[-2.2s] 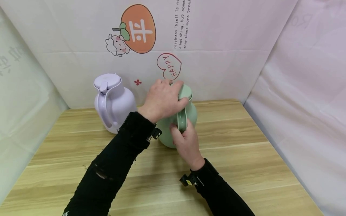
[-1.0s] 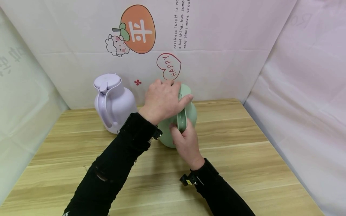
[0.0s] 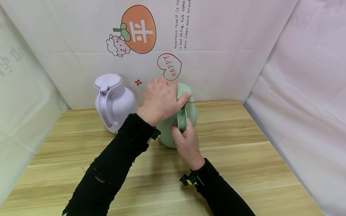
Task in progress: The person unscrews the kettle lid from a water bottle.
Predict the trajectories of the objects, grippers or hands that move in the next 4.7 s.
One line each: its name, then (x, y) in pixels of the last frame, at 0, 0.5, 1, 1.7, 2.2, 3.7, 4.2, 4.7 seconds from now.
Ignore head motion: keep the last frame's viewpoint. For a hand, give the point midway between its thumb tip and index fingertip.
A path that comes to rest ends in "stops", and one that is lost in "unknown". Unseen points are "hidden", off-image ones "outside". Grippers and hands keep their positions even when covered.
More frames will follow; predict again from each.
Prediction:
left hand: (183, 97) (181, 97) (185, 90) (187, 92) (189, 92) (187, 95) stops

